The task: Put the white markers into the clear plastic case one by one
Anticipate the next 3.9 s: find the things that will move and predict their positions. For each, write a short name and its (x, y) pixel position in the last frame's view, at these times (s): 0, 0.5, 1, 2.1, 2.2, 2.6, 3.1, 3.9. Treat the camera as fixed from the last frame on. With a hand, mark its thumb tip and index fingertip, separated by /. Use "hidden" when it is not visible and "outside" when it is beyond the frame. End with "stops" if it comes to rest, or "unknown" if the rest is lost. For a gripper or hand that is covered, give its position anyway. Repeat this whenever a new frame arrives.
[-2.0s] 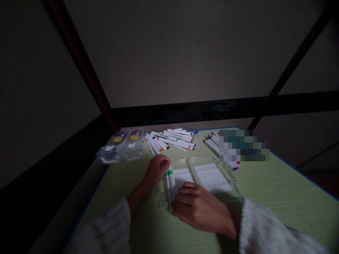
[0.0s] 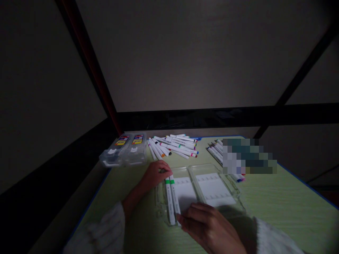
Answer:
right hand: (181, 219)/(183, 225) (180, 217)/(183, 230) (181, 218)/(184, 232) (181, 218)/(186, 230) (181, 218)/(185, 229) (181, 218)/(184, 228) (181, 221)/(182, 226) (182, 221)/(183, 230)

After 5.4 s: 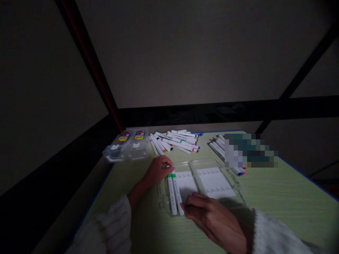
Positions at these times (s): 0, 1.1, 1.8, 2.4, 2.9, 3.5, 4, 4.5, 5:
right hand: (185, 212)/(184, 218) (186, 213)/(185, 219) (185, 212)/(180, 212) (184, 212)/(185, 218) (184, 209)/(187, 216) (185, 210)/(191, 216) stops

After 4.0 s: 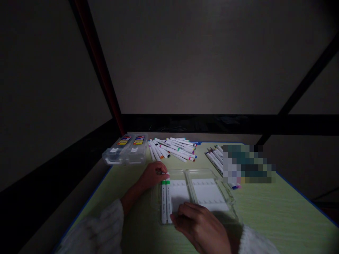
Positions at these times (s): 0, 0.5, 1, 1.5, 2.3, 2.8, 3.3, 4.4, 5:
white marker with purple band: hidden hidden hidden hidden hidden hidden (160, 160) (167, 163) (169, 166)
white marker with teal ends: hidden hidden hidden hidden (160, 154) (166, 158) (172, 160) stops
left hand: (168, 177)/(165, 176) (168, 176)/(165, 176) (167, 176)/(167, 174) (165, 160)/(168, 152) (168, 161)/(167, 155) (175, 165)/(174, 159) (172, 162)/(176, 160) (160, 163)/(163, 163) (161, 166)/(165, 162)

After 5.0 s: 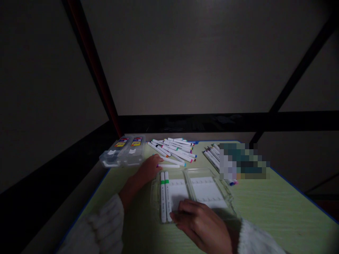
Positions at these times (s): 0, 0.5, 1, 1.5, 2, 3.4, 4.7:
white marker with purple band: (167, 166) (166, 166) (170, 166) (176, 166) (173, 164) (175, 177) (174, 181)
left hand: (160, 167)/(164, 163) (153, 165)/(156, 165) (156, 165)/(158, 167) (164, 164)/(162, 165) (158, 166)/(158, 165) (159, 165)/(160, 167) (162, 167)/(162, 166)
right hand: (175, 220)/(179, 228) (175, 220)/(180, 228) (175, 219)/(179, 229) (175, 220)/(177, 226) (177, 223)/(176, 226) (186, 207)/(178, 207) (188, 201)/(179, 199)

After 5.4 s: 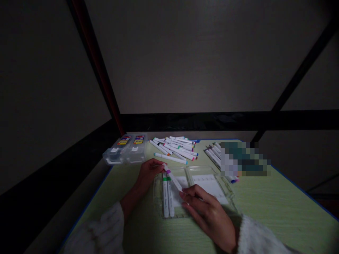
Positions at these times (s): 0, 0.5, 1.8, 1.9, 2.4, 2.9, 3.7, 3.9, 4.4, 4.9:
white marker with purple band: (175, 181) (174, 184) (175, 186) (175, 186) (176, 188) (176, 189) stops
left hand: (165, 166)/(163, 165) (166, 167)/(164, 166) (167, 170)/(169, 166) (167, 172)/(169, 166) (167, 173)/(170, 168) (168, 174)/(171, 170) stops
right hand: (186, 203)/(177, 197) (184, 210)/(175, 198) (183, 213)/(175, 205) (182, 212)/(175, 205) (180, 214)/(174, 199) (178, 216)/(174, 196) (178, 216)/(173, 197) (178, 217)/(173, 199) (178, 216)/(173, 200) (178, 217)/(173, 203)

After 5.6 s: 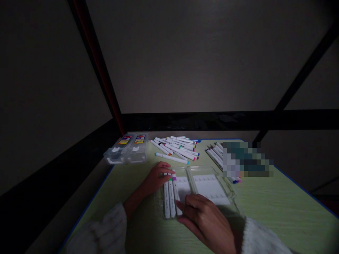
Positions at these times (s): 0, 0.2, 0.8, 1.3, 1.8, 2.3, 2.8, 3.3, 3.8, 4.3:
left hand: (171, 176)/(176, 174) (170, 176)/(176, 175) (170, 175)/(176, 175) (168, 174)/(176, 176) (165, 175)/(176, 175) stops
right hand: (180, 219)/(176, 207) (180, 218)/(175, 206) (180, 219)/(175, 207) (181, 224)/(175, 206) (179, 221)/(177, 211) (180, 208)/(184, 221) (179, 205)/(186, 220) (185, 171)/(183, 178) (191, 159)/(190, 160) (186, 161)/(188, 161)

